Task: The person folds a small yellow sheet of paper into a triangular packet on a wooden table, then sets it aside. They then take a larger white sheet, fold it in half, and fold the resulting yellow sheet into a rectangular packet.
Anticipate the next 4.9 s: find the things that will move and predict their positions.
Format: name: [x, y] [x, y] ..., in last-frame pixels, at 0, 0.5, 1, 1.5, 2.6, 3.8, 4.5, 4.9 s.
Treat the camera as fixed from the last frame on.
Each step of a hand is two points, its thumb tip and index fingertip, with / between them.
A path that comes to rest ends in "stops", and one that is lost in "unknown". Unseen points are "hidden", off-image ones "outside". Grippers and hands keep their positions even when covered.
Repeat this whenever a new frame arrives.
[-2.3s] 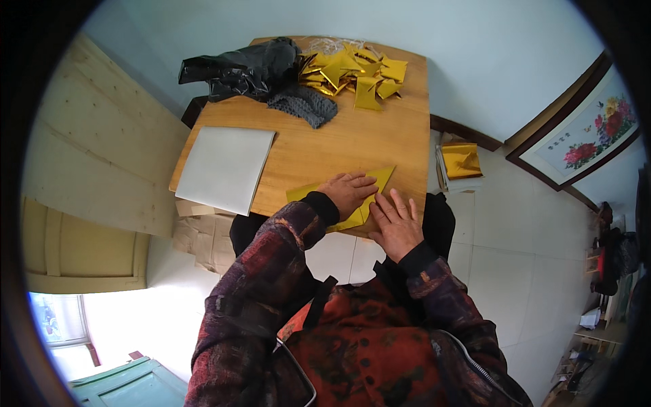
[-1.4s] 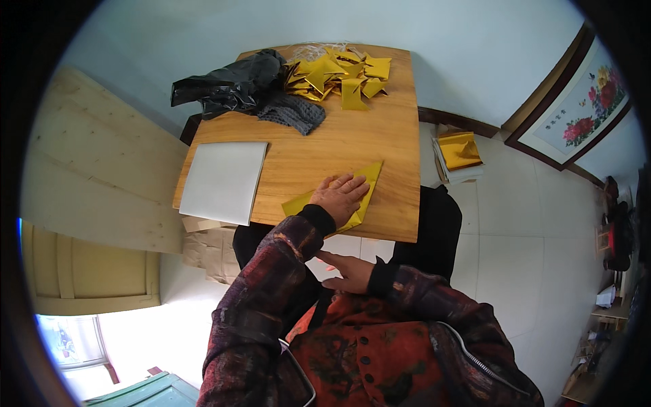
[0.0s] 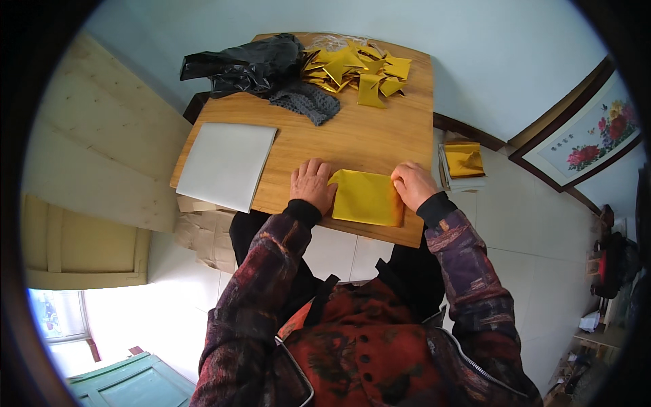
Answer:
gold foil paper sheet: [359, 197] [362, 198] [360, 199] [359, 197] [354, 196] [350, 210] [344, 204] [343, 203]
left hand: [333, 186]/[329, 168] [331, 187]/[333, 168] [329, 188]/[330, 171] [330, 184]/[330, 170] [354, 237]/[360, 198] [345, 236]/[356, 215] [342, 224]/[340, 222] [343, 218]/[342, 216]
right hand: [394, 184]/[394, 180] [337, 214]/[342, 185] [349, 208]/[361, 175] [395, 207]/[395, 183] [398, 211]/[389, 190] [401, 230]/[394, 212] [396, 223]/[397, 216] [393, 216]/[398, 217]

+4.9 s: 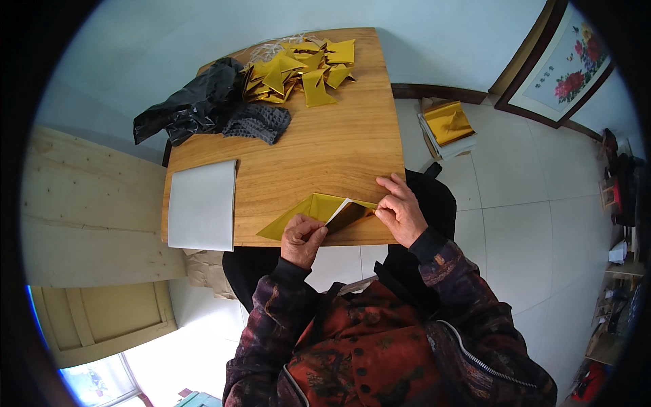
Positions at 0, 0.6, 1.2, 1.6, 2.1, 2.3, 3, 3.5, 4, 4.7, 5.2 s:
left hand: [325, 230]/[323, 228] [323, 234]/[320, 238] [319, 241]/[317, 242] [318, 245]/[316, 245] [318, 246]/[315, 247] [317, 246]/[315, 246] [323, 240]/[321, 242] [324, 236]/[321, 240] [320, 234]/[323, 229] [316, 228]/[323, 211] [302, 205]/[297, 201]
right hand: [377, 212]/[382, 212] [374, 207]/[383, 207] [346, 263]/[341, 224] [345, 264]/[341, 224] [343, 263]/[342, 224] [344, 261]/[341, 223] [353, 258]/[345, 220] [354, 254]/[343, 219] [360, 253]/[333, 228] [362, 257]/[331, 232] unknown

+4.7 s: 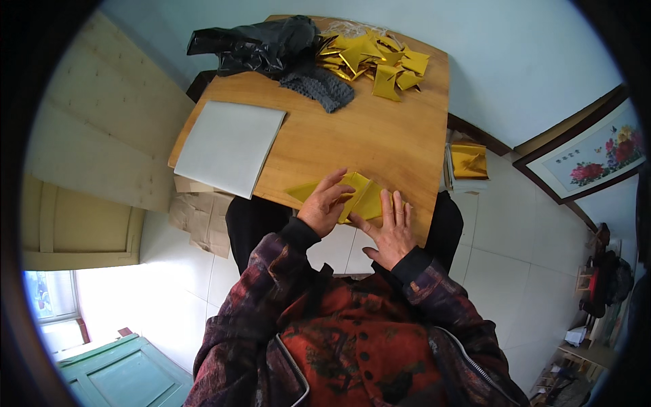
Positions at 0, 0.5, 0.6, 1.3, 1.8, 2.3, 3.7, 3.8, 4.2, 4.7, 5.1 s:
left hand: [340, 206]/[353, 192] [330, 180]/[327, 174] [330, 180]/[327, 175] [328, 175]/[326, 172] [341, 216]/[338, 187] [342, 215]/[336, 183] unknown

